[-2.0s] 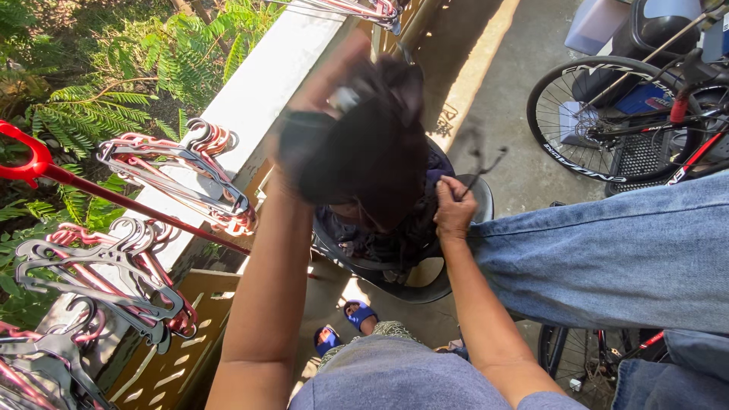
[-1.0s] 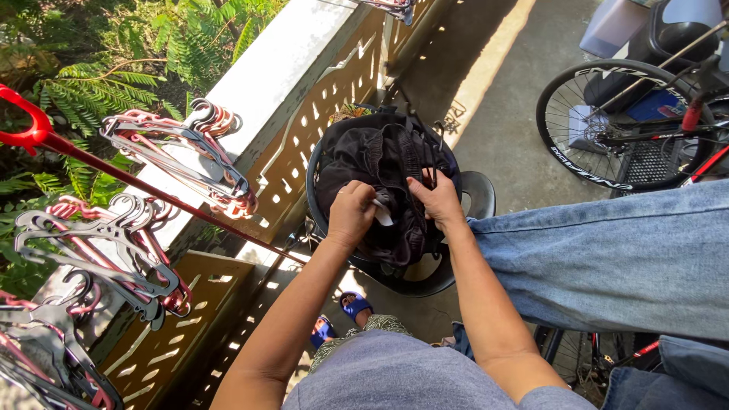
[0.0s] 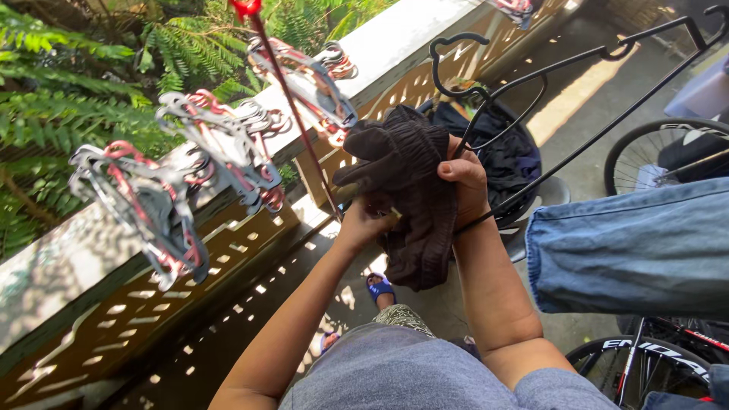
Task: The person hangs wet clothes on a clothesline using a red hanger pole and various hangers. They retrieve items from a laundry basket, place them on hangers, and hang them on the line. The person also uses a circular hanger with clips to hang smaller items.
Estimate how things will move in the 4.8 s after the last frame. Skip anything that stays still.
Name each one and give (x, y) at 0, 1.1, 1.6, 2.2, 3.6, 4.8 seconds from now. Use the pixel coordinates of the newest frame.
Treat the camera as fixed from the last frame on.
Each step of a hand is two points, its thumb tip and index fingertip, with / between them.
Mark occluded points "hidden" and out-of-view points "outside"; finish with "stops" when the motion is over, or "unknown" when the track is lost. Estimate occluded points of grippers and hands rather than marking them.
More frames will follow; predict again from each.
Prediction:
black shorts: (410, 194) (323, 288) (333, 267) (313, 266) (309, 261) (284, 283)
thin black hanger: (547, 97) (404, 163) (370, 168) (357, 231) (266, 252) (259, 241)
left hand: (396, 216)/(388, 198) (327, 262)/(320, 242) (248, 268)/(257, 264) (259, 267)/(264, 245) (233, 289)/(239, 284) (239, 267)/(235, 263)
right hand: (447, 168)/(413, 138) (325, 255)/(315, 236) (406, 203)/(405, 195) (396, 221)/(377, 216) (385, 203)/(372, 206) (335, 227)/(325, 214)

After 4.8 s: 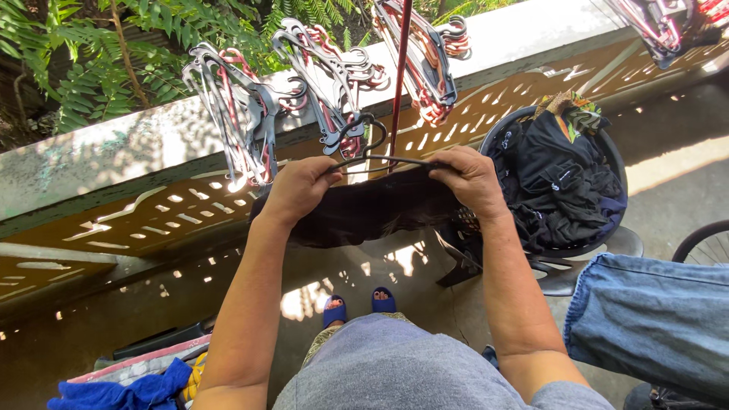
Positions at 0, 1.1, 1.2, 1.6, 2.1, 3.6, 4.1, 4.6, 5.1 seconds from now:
black shorts: (370, 207) (388, 213) (386, 209) (385, 200) (390, 226) (419, 221) (427, 226) (421, 208) (415, 199)
thin black hanger: (364, 162) (379, 153) (384, 155) (419, 163) (434, 174) (439, 178) (437, 183) (417, 156) (404, 163)
left hand: (340, 177)/(336, 173) (353, 165)/(339, 178) (356, 165)/(341, 179) (334, 173)/(323, 148) (302, 155)/(305, 145) (361, 184)/(346, 168) (409, 194)/(409, 174) (417, 154)/(411, 153) (392, 167)/(389, 164)
right hand: (432, 177)/(430, 161) (477, 186)/(472, 166) (465, 190)/(465, 166) (438, 182)/(441, 181) (458, 200)/(457, 205) (463, 195)/(466, 190) (455, 196)/(460, 191) (515, 205)/(516, 194) (488, 146)/(483, 135)

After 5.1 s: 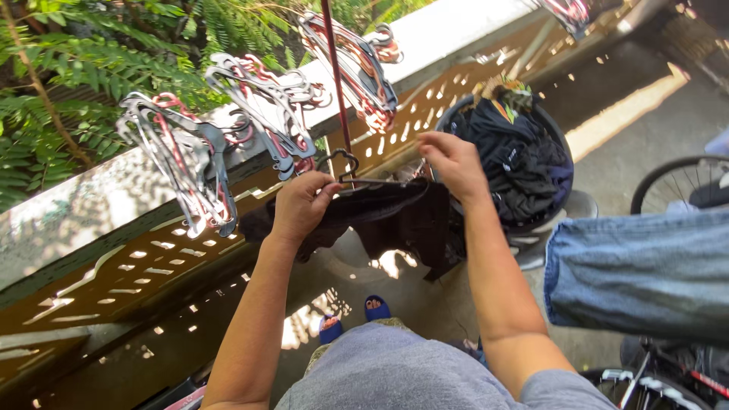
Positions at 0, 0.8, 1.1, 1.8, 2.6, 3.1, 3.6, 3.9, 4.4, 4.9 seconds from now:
black shorts: (364, 214) (313, 228) (312, 236) (362, 203) (413, 190) (424, 164) (451, 114) (470, 101) (633, 23) outside
thin black hanger: (347, 181) (287, 188) (293, 181) (366, 102) (452, 70) (458, 27) outside outside hidden hidden
red forked hanger pole: (337, 80) (360, 88) (468, 156) (418, 229) (438, 222) (460, 211) (487, 198) (506, 178) (536, 146) (566, 110)
left hand: (337, 187)/(334, 185) (285, 194)/(281, 194) (289, 186)/(282, 186) (362, 113)/(354, 112) (424, 89)/(438, 68) (465, 122)/(469, 62) (486, 149)/(489, 117) (555, 89)/(547, 86) outside (568, 89)/(592, 11)
right hand: (427, 150)/(421, 140) (351, 123)/(350, 106) (431, 181)/(446, 177) (412, 217)/(409, 193) (429, 200)/(422, 179) (450, 181)/(447, 158) (465, 161)/(464, 132) (439, 196)/(465, 157) (412, 257)/(412, 257) (522, 123)/(515, 130)

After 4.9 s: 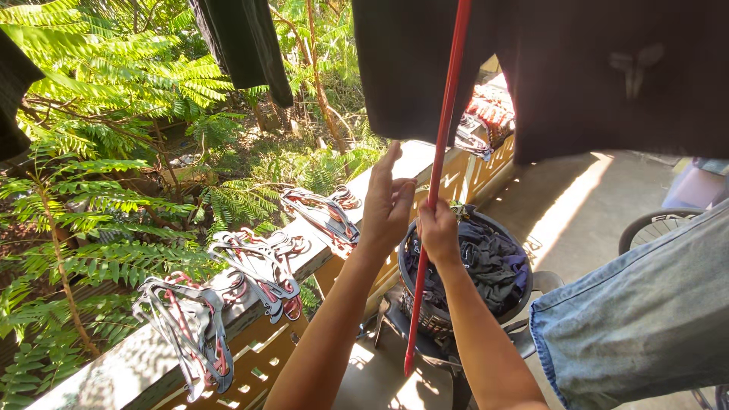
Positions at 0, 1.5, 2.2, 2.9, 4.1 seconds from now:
red forked hanger pole: (435, 188) (369, 101) (368, 162) (319, 201) (307, 203)
left hand: (410, 180)/(395, 137) outside (374, 113)/(363, 85) (329, 193)/(324, 200) (313, 211)/(306, 205)
right hand: (421, 202)/(419, 208) outside (362, 156)/(361, 157) (329, 261)/(336, 259) (331, 257)/(335, 253)

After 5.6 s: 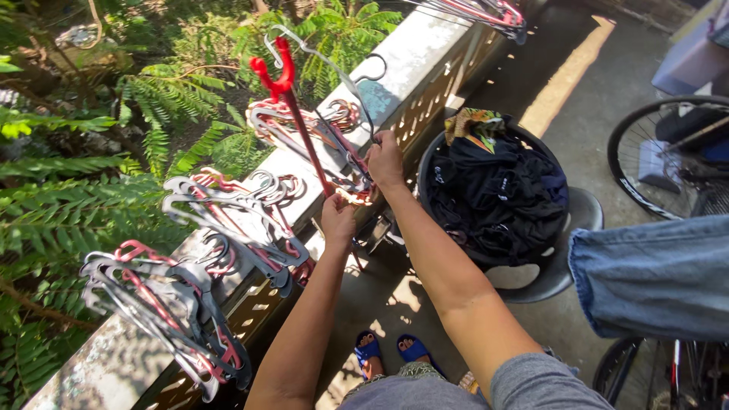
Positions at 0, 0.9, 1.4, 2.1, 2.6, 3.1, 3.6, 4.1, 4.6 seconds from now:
red forked hanger pole: (316, 159) (347, 133) stops
black plastic hanger: (347, 85) (566, 98) (471, 89) (650, 62) (667, 89) (710, 49) (681, 52) (577, 73) (611, 64)
black shirt with yellow graphic print: (478, 146) (478, 146) (486, 138) (544, 124) (534, 140) (543, 141) (574, 139) (562, 142) (549, 145)
left hand: (350, 207)/(342, 195) (528, 235)/(538, 205) (461, 198)/(473, 192) (509, 137)/(502, 112) (522, 97)/(517, 95) (451, 155)/(452, 141) (505, 119)/(503, 109) (532, 120)/(548, 114) (473, 123)/(482, 114)
right hand: (377, 144)/(376, 137) (552, 162)/(551, 154) (491, 140)/(492, 136) (584, 107)/(578, 114) (591, 131)/(576, 141) (633, 91)/(622, 97) (613, 111)/(614, 90) (564, 132)/(564, 127) (617, 122)/(615, 118)

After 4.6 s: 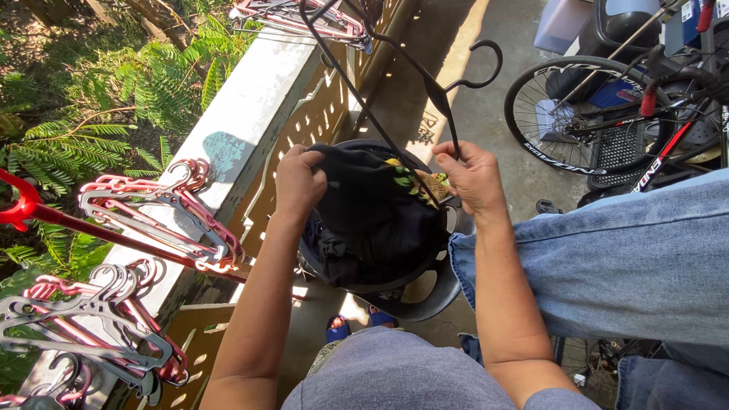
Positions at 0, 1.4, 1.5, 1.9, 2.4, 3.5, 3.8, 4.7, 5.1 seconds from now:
black plastic hanger: (416, 97) (470, 111) (427, 100) (358, 171) (510, 66) (365, 160) (359, 163) (310, 154) (320, 143)
black shirt with yellow graphic print: (374, 196) (358, 203) (365, 200) (379, 224) (344, 136) (366, 195) (365, 195) (376, 184) (369, 187)
left hand: (315, 171)/(324, 159) (273, 154)/(277, 149) (312, 160)/(318, 153) (352, 245)/(379, 223) (219, 108)/(226, 95) (325, 163)/(331, 154) (341, 164)/(361, 153) (308, 169)/(312, 154) (317, 158)/(319, 145)
right hand: (439, 155)/(437, 151) (417, 191)/(419, 192) (417, 168)/(413, 174) (379, 201)/(373, 191) (446, 114)/(452, 104) (424, 164)/(418, 154) (406, 161)/(402, 154) (451, 134)/(449, 129) (434, 144)/(430, 126)

